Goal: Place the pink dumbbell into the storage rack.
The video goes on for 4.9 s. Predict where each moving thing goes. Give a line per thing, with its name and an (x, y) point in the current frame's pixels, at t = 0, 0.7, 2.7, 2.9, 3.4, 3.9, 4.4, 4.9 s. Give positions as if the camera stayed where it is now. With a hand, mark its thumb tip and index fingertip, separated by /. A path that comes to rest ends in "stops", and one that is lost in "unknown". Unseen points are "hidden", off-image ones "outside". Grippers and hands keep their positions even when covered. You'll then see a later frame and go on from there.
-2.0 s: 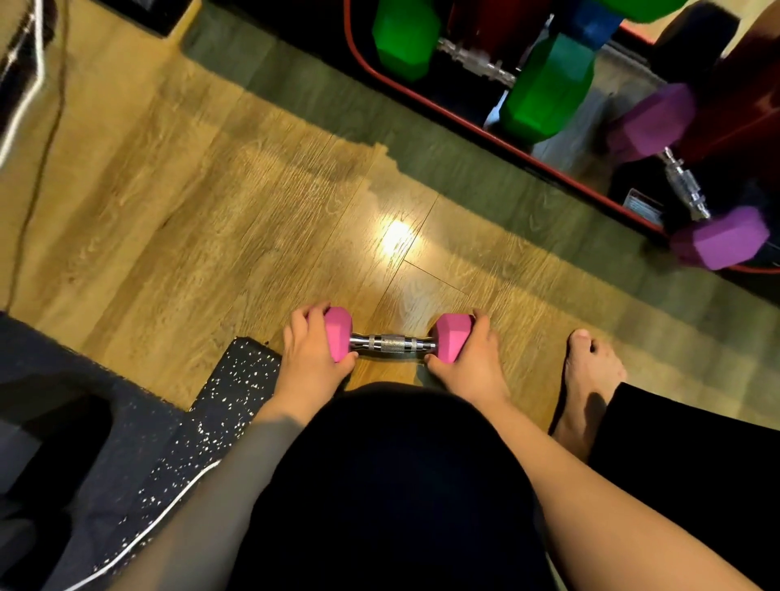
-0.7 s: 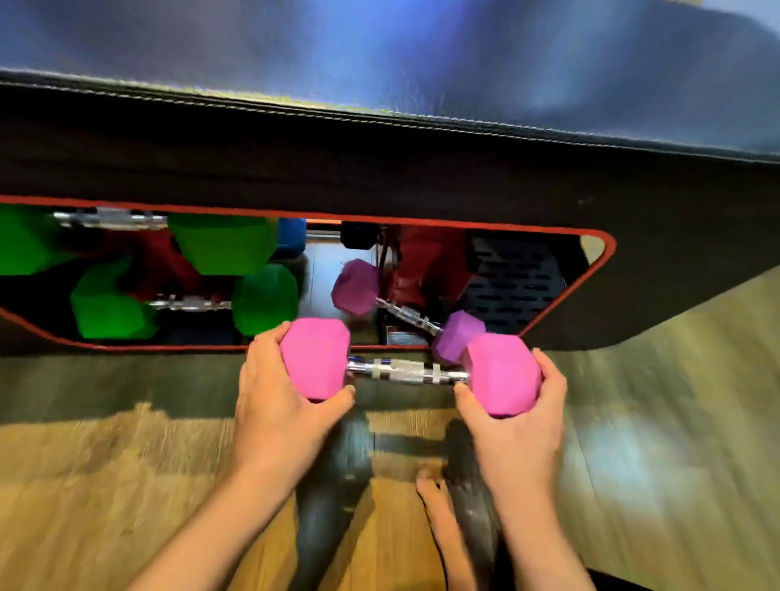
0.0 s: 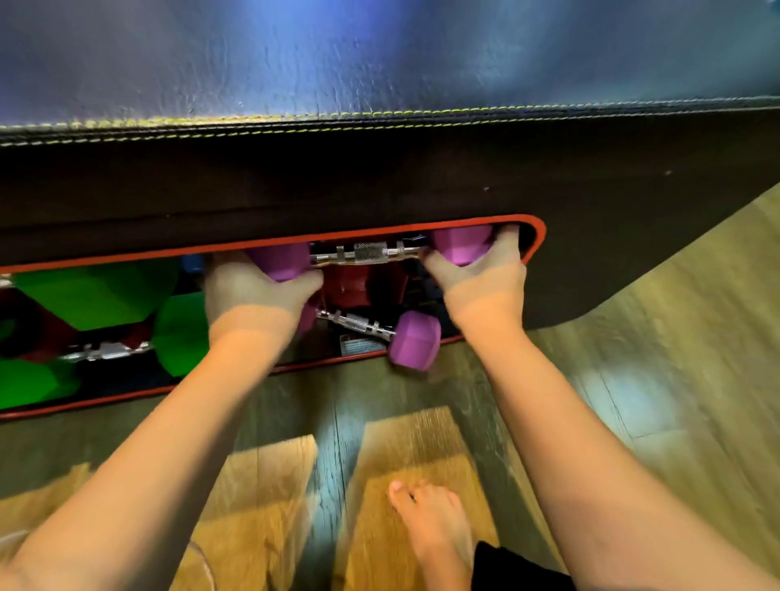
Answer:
purple hex dumbbell: (355, 323) (355, 323) (355, 323) (355, 323) (355, 323) (357, 324) (361, 316) (365, 306)
left hand: (317, 268)/(280, 287) (336, 264)/(282, 274) (334, 267)/(258, 250) (337, 264)/(281, 304) (330, 338)/(275, 302) (325, 320)/(280, 294) (319, 321)/(283, 300) (350, 329)/(295, 290)
right hand: (426, 252)/(473, 221) (395, 258)/(471, 216) (402, 256)/(477, 213) (395, 259)/(469, 208) (401, 362)/(452, 318) (387, 350)/(437, 319) (394, 330)/(440, 295) (386, 326)/(433, 272)

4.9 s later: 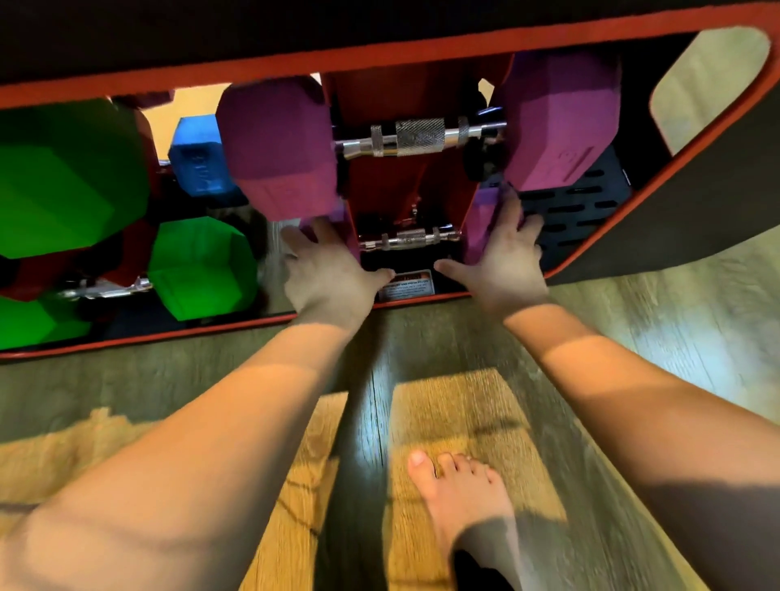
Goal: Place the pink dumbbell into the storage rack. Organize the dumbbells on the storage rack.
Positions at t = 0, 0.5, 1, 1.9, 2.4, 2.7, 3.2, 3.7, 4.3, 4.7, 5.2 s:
left hand: (389, 268)/(317, 216) (375, 268)/(314, 216) (374, 269)/(304, 221) (376, 267)/(309, 220) (308, 304)/(263, 322) unknown
right hand: (437, 265)/(504, 192) (442, 264)/(501, 193) (443, 262)/(492, 196) (440, 266)/(496, 197) (482, 320)/(515, 265) unknown

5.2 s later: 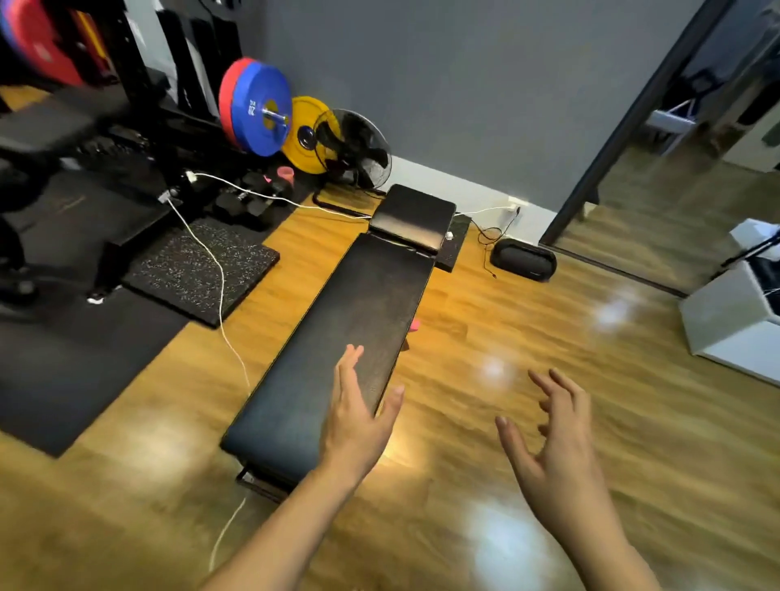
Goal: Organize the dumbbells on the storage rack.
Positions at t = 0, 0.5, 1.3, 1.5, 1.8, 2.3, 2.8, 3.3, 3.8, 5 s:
small bright pink dumbbell: (413, 325) (413, 325) (413, 325) (413, 325) (413, 325) (406, 306) (408, 306) (401, 305) stops
left hand: (399, 385)/(360, 345) (532, 394)/(530, 403) (518, 284)/(523, 288) (500, 264)/(504, 269) (462, 285)/(465, 285) (417, 314)/(406, 330) (418, 315)/(405, 321) (403, 313)/(391, 323) (404, 315)/(398, 327) (405, 314)/(402, 323)
right hand: (503, 420)/(528, 373) (651, 397)/(641, 386) (553, 261)/(547, 260) (520, 244)/(518, 244) (468, 272)/(470, 273) (417, 301)/(420, 303) (409, 291)/(406, 286) (408, 295)/(410, 286) (407, 301)/(406, 285) (407, 301)/(406, 285)

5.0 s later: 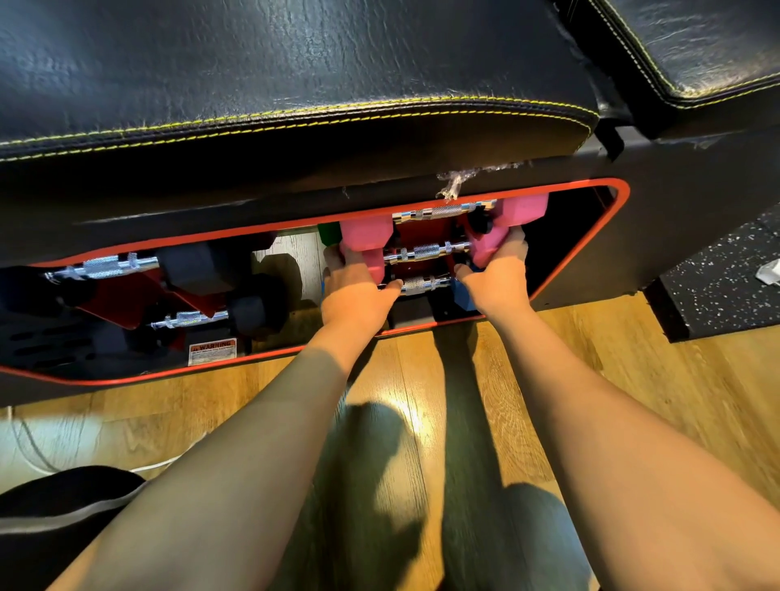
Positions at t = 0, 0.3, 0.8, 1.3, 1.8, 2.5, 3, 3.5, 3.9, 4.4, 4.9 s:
left hand: (403, 276)/(370, 286) (411, 241)/(359, 266) (412, 234)/(382, 274) (410, 232)/(376, 271) (409, 231)/(379, 273) (396, 228)/(347, 254) (156, 322)/(186, 349) (92, 287)/outside (82, 288)/outside (123, 342)/(52, 341) (170, 329)/(102, 309)
right hand: (454, 264)/(499, 235) (463, 226)/(544, 200) (467, 213)/(531, 192) (473, 214)/(536, 201) (472, 213)/(536, 202) (465, 219)/(552, 208) (226, 313)/(273, 292) (159, 283)/(239, 241) (160, 283)/(232, 239) (219, 314)/(272, 293) (218, 327)/(259, 289)

